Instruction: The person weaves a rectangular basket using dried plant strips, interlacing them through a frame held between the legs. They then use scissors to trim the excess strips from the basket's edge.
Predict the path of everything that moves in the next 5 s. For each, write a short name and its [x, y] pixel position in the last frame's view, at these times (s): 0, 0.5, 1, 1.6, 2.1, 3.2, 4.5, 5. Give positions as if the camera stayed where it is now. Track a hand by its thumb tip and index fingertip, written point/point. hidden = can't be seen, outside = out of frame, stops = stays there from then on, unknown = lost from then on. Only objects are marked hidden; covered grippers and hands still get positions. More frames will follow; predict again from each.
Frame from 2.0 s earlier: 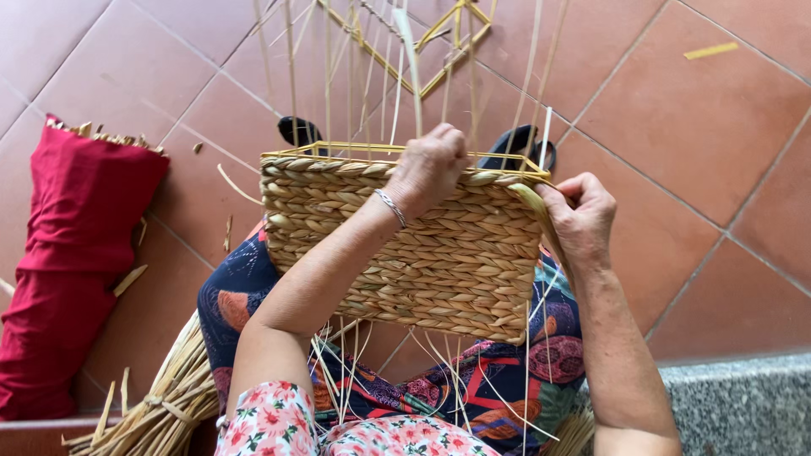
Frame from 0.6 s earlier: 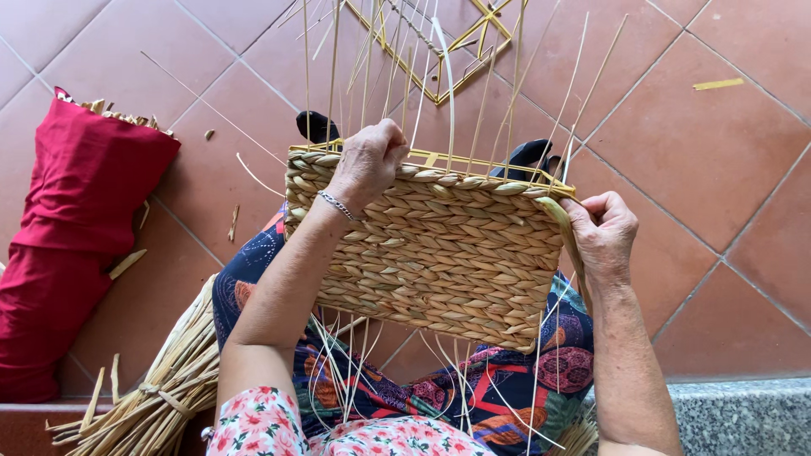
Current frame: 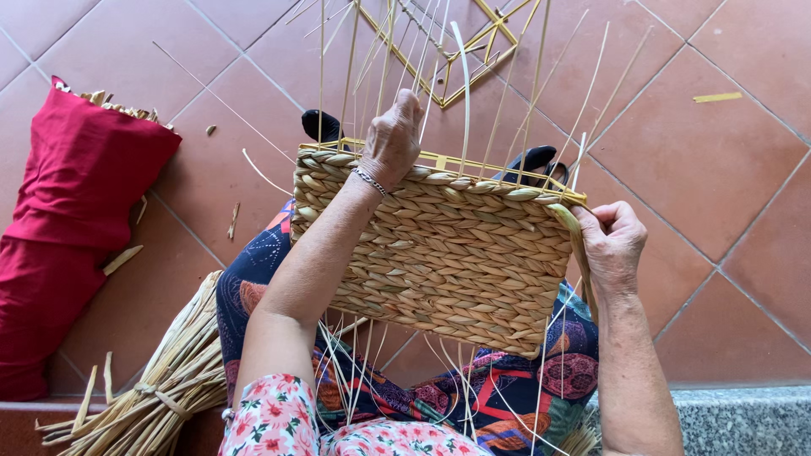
woven rectangular basket: [428, 248] [430, 248] [431, 247] [451, 232] [434, 225] [452, 227] [431, 235] [460, 236]
long dried plant strip: [577, 241] [575, 249] [574, 249] [579, 263] [565, 269] [553, 253] [561, 207] [611, 214]
left hand: [419, 107]/[412, 109] [485, 163]/[479, 152] [483, 166]/[477, 166] [558, 191]/[570, 158] [561, 185]/[564, 183] [586, 190]/[584, 182] [564, 205]/[589, 182] [575, 203]/[588, 189]
right hand: [578, 207]/[590, 219] [576, 209]/[588, 221] [578, 210]/[590, 222] [602, 219]/[609, 216] [590, 294]/[597, 290] [569, 215]/[586, 205] [585, 194]/[580, 205] [681, 221]/[672, 213]

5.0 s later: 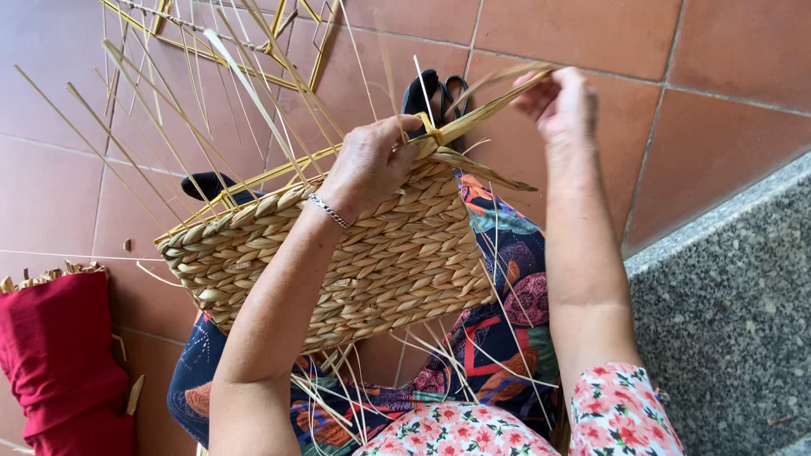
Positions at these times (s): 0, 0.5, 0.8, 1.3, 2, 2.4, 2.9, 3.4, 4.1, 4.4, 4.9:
long dried plant strip: [501, 101] [533, 63] [539, 85] [556, 73] [279, 79] [271, 110] [485, 286] [508, 280] stops
left hand: [414, 147]/[419, 124] [418, 135]/[410, 99] [394, 143]/[395, 130] [440, 137]/[438, 106] [403, 116]/[413, 111] [399, 128]/[410, 122] [428, 196]/[451, 166] [416, 150]/[428, 140] [417, 148]/[429, 132] [413, 151]/[426, 136] [415, 134]/[416, 133]
right hand: [556, 74]/[543, 71] outside outside/[633, 13] outside/[670, 5] [444, 146]/[455, 142] [458, 136]/[454, 129] [442, 134]/[441, 124] [446, 150]/[439, 146] [438, 141]/[441, 164] [427, 149]/[418, 150] [465, 156]/[477, 175]

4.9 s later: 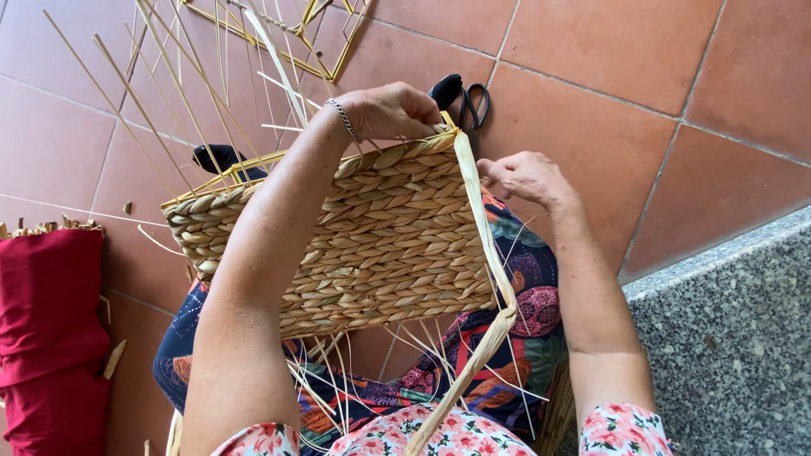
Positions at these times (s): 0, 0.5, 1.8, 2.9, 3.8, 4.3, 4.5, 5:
woven rectangular basket: [335, 233] [343, 233] [346, 232] [352, 236] [355, 227] [338, 224] [344, 223] [347, 221]
long dried plant strip: [507, 298] [507, 298] [443, 298] [463, 295] [555, 261] [618, 165] [574, 14] [482, 122]
left hand: [435, 136]/[437, 135] [420, 138]/[421, 130] [413, 160]/[422, 152] [434, 132]/[435, 118] [439, 139]/[448, 126] [476, 128]/[469, 103] [479, 115]/[460, 108] [459, 93]/[447, 52]
right hand: [482, 165]/[490, 186] [502, 110]/[477, 122] [444, 149]/[454, 130] [438, 154]/[452, 121] [488, 106]/[477, 116] [512, 115]/[482, 112] [507, 131]/[484, 142] [514, 128]/[485, 146]

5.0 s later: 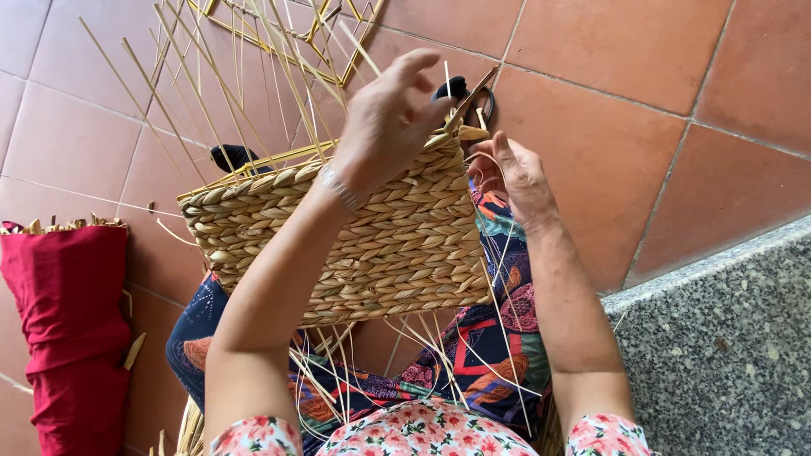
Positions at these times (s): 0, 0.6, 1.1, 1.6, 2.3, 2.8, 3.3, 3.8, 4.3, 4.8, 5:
woven rectangular basket: [340, 231] [337, 248] [346, 253] [358, 239] [337, 250] [312, 253] [348, 230] [351, 226] [354, 245] [347, 226] [357, 217]
black-handled scissors: [483, 105] [483, 105] hidden hidden hidden hidden hidden hidden [489, 102] [575, 167] [671, 194]
long dried plant strip: [471, 132] [510, 86] [504, 128] stops
left hand: [445, 108]/[432, 67] [244, 258]/[247, 251] [190, 242]/[208, 245] [203, 222]/[227, 226] [200, 271]/[215, 270] [222, 264]/[236, 263] [223, 253]/[236, 247] [224, 275]/[236, 265] [214, 273]/[225, 271] [215, 264]/[226, 260] [233, 255]/[217, 255]
right hand: [502, 139]/[476, 155] [450, 127]/[463, 122] [477, 142]/[470, 137] [469, 149]/[471, 159] [469, 224]/[466, 220] [521, 237]/[520, 230] [629, 315]/[626, 318] [540, 156]/[535, 153] [502, 128]/[494, 118] [581, 169]/[609, 161] [695, 173]/[677, 175]

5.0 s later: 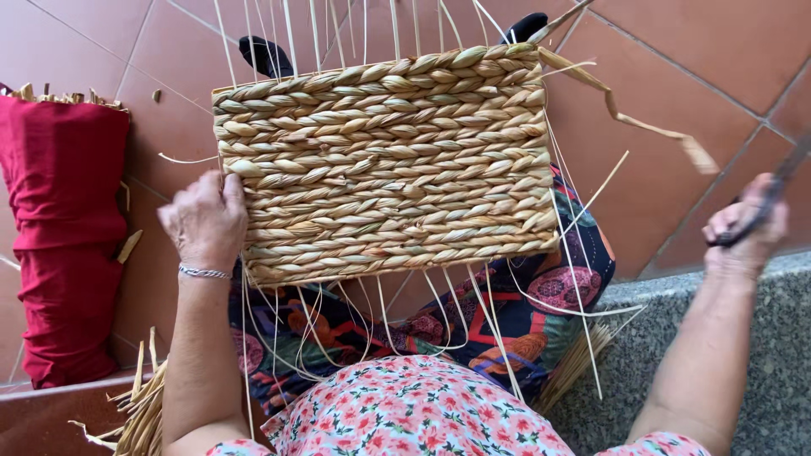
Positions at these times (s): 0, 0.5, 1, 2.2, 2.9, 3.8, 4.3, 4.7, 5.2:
woven rectangular basket: [387, 165] [379, 178] [390, 171] [383, 181] [407, 184] [404, 189] [405, 191] [409, 194] [425, 185]
black-handled scissors: [765, 203] [750, 194] [577, 154] [548, 151] [561, 239] [524, 255] [517, 249] [534, 252] [488, 236]
left hand: [234, 179]/[214, 176] [474, 109]/[481, 98] [468, 93]/[474, 93] [479, 69]/[478, 73] [415, 214]/[409, 209] [375, 238]/[377, 232] [362, 264]/[361, 255] [337, 236]/[336, 229] [372, 201]/[368, 200]
right hand: [780, 186]/[754, 185] [743, 189]/[763, 161] [563, 189]/[594, 137] [536, 185]/[559, 131] [561, 280]/[573, 220] [536, 299]/[522, 242] [554, 271]/[521, 228] [558, 300]/[546, 235] [500, 279]/[492, 218]

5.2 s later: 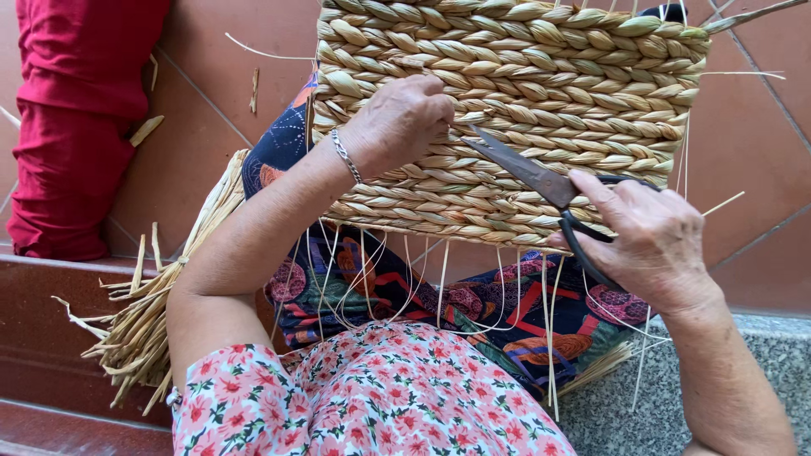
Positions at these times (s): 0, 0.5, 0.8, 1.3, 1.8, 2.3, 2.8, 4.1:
woven rectangular basket: [504, 120] [500, 118] [500, 116] [505, 122] [498, 113] [486, 111] [496, 109] [503, 134]
black-handled scissors: [560, 190] [544, 191] [544, 188] [541, 190] [522, 189] [468, 162] [456, 167] [474, 140]
left hand: [442, 121]/[439, 119] [437, 115]/[437, 103] [437, 123]/[430, 108] [312, 87]/[306, 92] [317, 93]/[327, 98] [341, 116]/[335, 108] [338, 109]/[329, 103] [410, 61]/[412, 60]
right hand: [555, 235]/[573, 171] [546, 235]/[551, 177] [547, 235]/[552, 176] [552, 229]/[548, 175] [531, 230]/[535, 173] [472, 206]/[477, 141] [462, 213]/[463, 156] [472, 185]/[487, 123]

